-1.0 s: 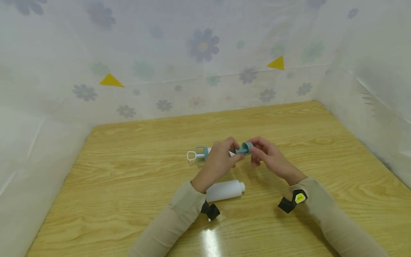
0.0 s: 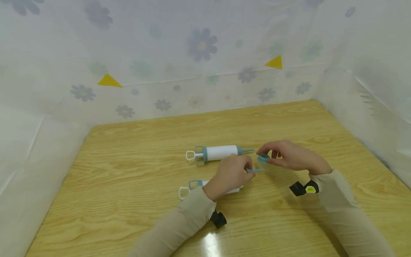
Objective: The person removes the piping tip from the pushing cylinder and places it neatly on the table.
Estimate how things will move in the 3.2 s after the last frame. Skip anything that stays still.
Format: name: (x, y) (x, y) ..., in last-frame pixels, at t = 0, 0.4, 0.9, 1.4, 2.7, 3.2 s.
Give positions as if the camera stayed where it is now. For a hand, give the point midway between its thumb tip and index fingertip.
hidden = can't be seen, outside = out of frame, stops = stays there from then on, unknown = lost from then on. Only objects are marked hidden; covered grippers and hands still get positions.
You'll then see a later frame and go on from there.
teal piping tip: (254, 171) (258, 180) (255, 181) stops
teal screw ring: (263, 158) (263, 170) (264, 173) stops
left hand: (254, 174) (256, 182) (254, 183) (253, 183) (252, 175) unknown
right hand: (263, 158) (265, 169) (265, 173) (265, 176) (257, 160) unknown

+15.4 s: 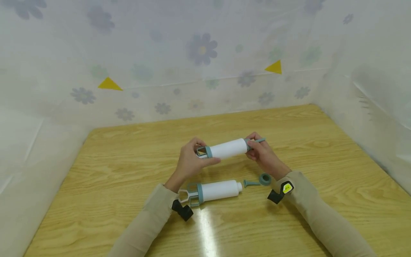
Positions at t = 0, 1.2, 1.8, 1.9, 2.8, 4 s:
white piping cylinder with plunger: (225, 149) (226, 151) (226, 150) (226, 150) (226, 151) (217, 168)
left hand: (216, 154) (218, 157) (218, 156) (218, 156) (217, 156) (209, 170)

